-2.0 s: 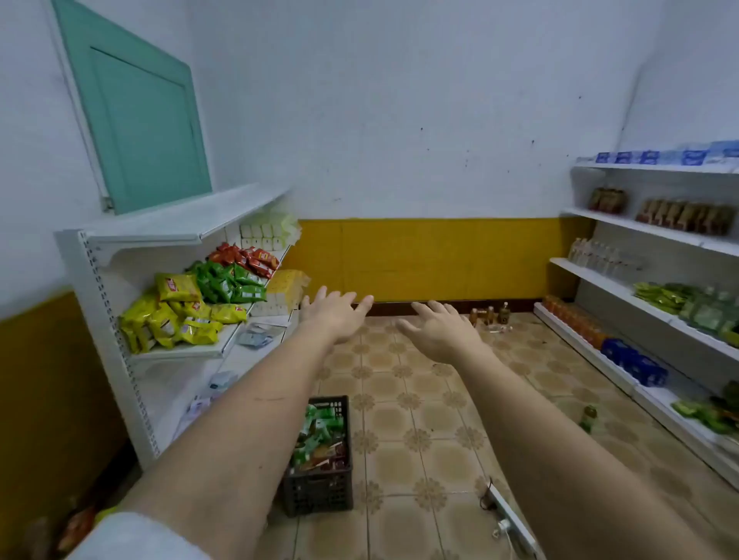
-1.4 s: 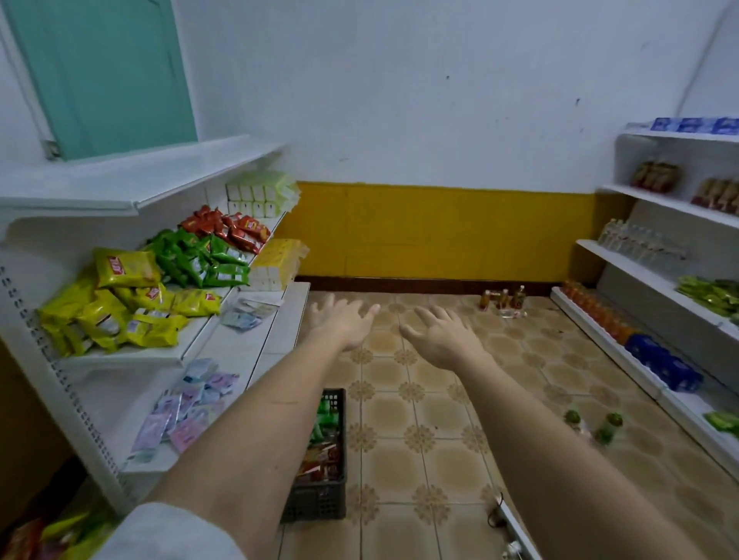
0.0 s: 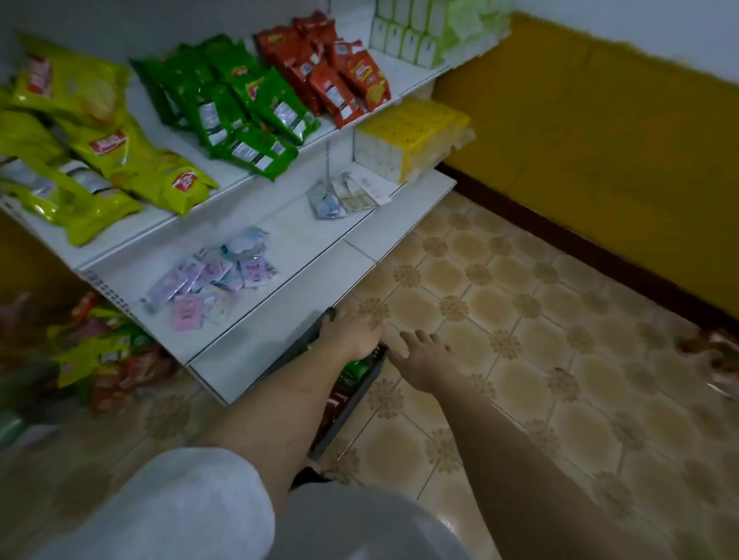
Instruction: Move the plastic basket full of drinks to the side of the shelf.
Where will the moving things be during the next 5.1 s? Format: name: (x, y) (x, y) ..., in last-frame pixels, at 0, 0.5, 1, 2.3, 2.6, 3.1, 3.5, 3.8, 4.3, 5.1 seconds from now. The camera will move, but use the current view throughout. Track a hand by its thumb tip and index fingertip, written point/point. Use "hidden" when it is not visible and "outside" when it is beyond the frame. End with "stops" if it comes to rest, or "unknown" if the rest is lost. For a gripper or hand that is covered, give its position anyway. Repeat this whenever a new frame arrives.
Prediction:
dark gray plastic basket of drinks: (337, 387) (337, 387) (337, 387) (324, 377) (324, 377) (326, 360) (379, 312) (441, 309) (511, 358) outside
left hand: (382, 320)/(374, 314) (297, 347)/(291, 360) (325, 323)/(331, 339) (261, 408)/(281, 416) (259, 403)/(277, 418) (256, 385)/(275, 399) (280, 310)/(298, 339) (315, 281)/(328, 323) (398, 266)/(393, 312) (688, 274)/(666, 302)
right hand: (388, 347)/(401, 333) (331, 347)/(335, 331) (360, 321)/(358, 320) (343, 316)/(352, 328) (338, 315)/(351, 328) (348, 294)/(362, 309) (416, 229)/(432, 252) (510, 216)/(525, 245) (682, 318)/(678, 364) outside

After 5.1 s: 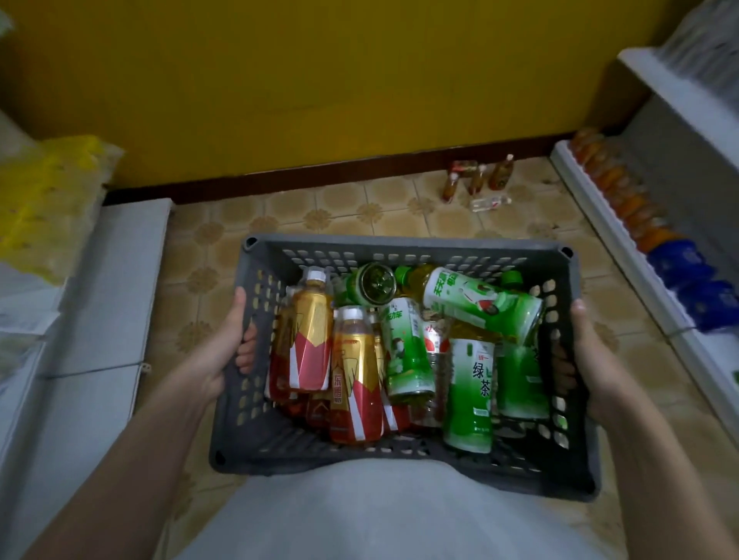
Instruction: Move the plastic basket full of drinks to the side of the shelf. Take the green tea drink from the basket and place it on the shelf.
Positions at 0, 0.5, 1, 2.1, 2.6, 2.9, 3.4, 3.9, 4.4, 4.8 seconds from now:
dark gray plastic basket of drinks: (406, 364) (457, 196) (512, 116) (686, 64) (615, 215) (614, 219) (611, 225) (618, 215) stops
green tea bottle: (473, 301) (473, 301) (473, 301) (473, 301) (473, 301) (473, 301) (473, 301) (635, 238) (623, 245) (621, 230)
left hand: (245, 286)/(247, 338) (368, 137)/(354, 169) (444, 77)/(428, 102) (658, 31)/(637, 43) unknown
right hand: (577, 297)/(571, 351) (612, 203)/(586, 244) (644, 136)/(608, 169) outside/(736, 127) (667, 242)/(650, 244) unknown

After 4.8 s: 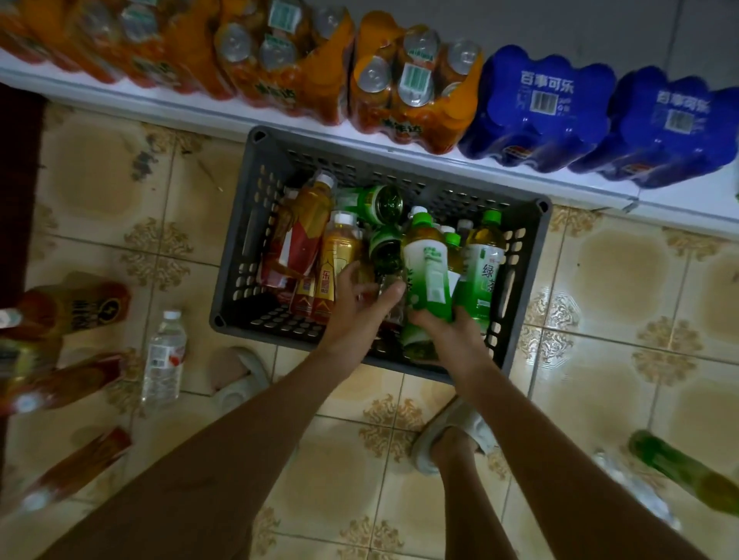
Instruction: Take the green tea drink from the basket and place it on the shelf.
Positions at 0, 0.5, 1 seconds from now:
green tea bottle: (426, 277) (343, 298) (343, 314)
green tea bottle: (451, 268) (434, 296) (430, 290)
left hand: (401, 285)/(364, 260) (362, 271)/(368, 288) (341, 276)/(360, 302)
right hand: (407, 311)/(416, 298) (431, 280)/(444, 296) (409, 298)/(445, 288)

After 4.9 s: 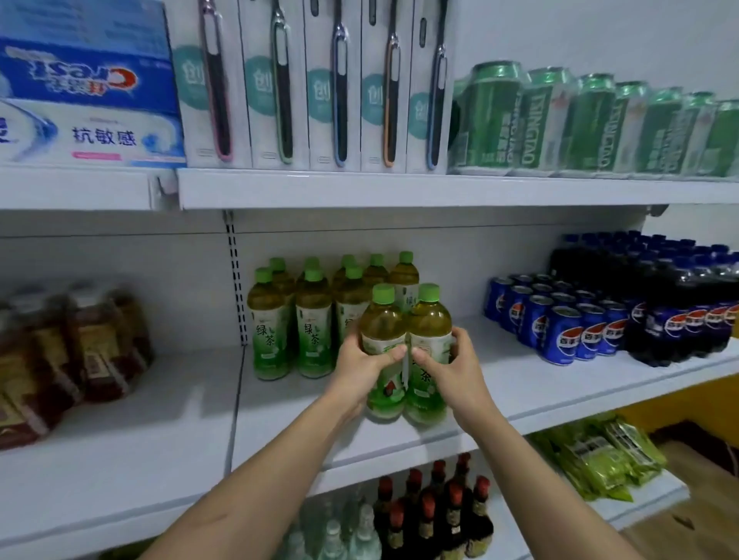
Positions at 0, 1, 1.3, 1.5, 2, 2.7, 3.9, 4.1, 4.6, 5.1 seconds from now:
green tea bottle: (385, 354) (385, 318) (385, 314) (383, 310) (386, 315) (386, 315) hidden hidden hidden hidden
green tea bottle: (428, 356) (421, 312) (416, 309) (414, 306) (416, 307) (417, 306) hidden hidden hidden hidden
left hand: (408, 350)/(384, 317) (405, 347)/(378, 340) (404, 342)/(373, 336) (398, 341)/(367, 333) (295, 305)/(276, 301) (298, 352)/(265, 328) outside outside unknown
right hand: (412, 349)/(433, 327) (419, 342)/(430, 327) (410, 333)/(422, 329) (408, 330)/(420, 325) (412, 334)/(423, 325) (413, 338)/(423, 323) (79, 518)/(102, 479) outside outside outside

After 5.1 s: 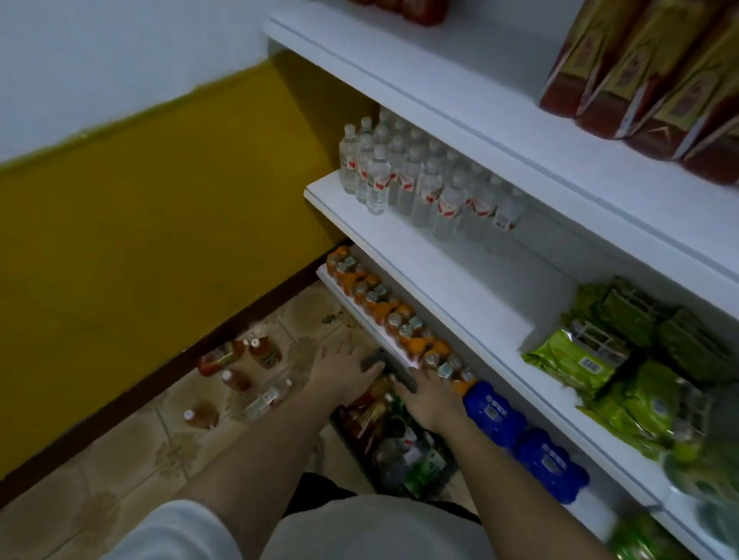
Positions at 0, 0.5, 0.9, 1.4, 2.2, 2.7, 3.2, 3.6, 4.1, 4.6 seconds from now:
green tea bottle: hidden hidden (390, 392) (400, 418) (385, 425) (373, 405) (363, 405) (372, 407) (375, 409) (373, 342)
green tea bottle: hidden hidden (405, 401) (405, 401) (405, 401) (406, 404) (403, 406) (418, 429) (411, 422) (401, 378)
left hand: (384, 360)/(371, 340) (381, 384)/(381, 371) (372, 424)/(373, 413) (378, 430)/(378, 433) (404, 426)/(396, 429) (386, 406)/(385, 406) (379, 404)/(375, 408) (392, 404)/(387, 406) (402, 385)/(407, 401) (404, 321)/(419, 322)
right hand: (394, 378)/(408, 366) (371, 398)/(390, 405) (371, 448)/(380, 462) (392, 414)/(410, 428) (379, 449)/(381, 453) (398, 403)/(415, 406) (398, 408)/(410, 419) (419, 437)/(408, 445) (371, 459)/(393, 417) (405, 361)/(415, 357)

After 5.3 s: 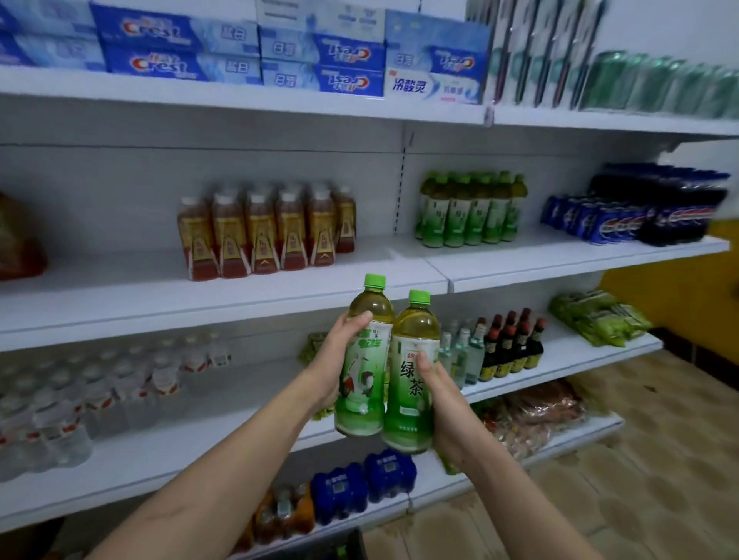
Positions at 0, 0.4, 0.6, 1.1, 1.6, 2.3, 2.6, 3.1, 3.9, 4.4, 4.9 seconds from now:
green tea bottle: (365, 358) (524, 344) (568, 335) (528, 265) (478, 224) (463, 215) (466, 211) (463, 215) hidden hidden hidden
green tea bottle: (412, 374) (564, 360) (603, 350) (552, 285) (510, 225) (482, 214) (484, 211) (485, 213) hidden hidden hidden
left hand: (374, 318)/(378, 317) (522, 303)/(519, 303) (593, 306)/(555, 296) (550, 251)/(526, 242) (494, 217)/(466, 208) (476, 211)/(443, 199) (473, 208)/(440, 193) (463, 251)/(442, 239) (334, 468)/(306, 459) (326, 532)/(305, 527) outside
right hand: (413, 353)/(404, 351) (568, 335)/(536, 338) (604, 326)/(563, 329) (552, 268)/(523, 275) (493, 231)/(498, 222) (470, 233)/(477, 219) (474, 232)/(481, 219) (488, 261)/(487, 249) (353, 451)/(349, 429) (347, 542)/(351, 533) outside

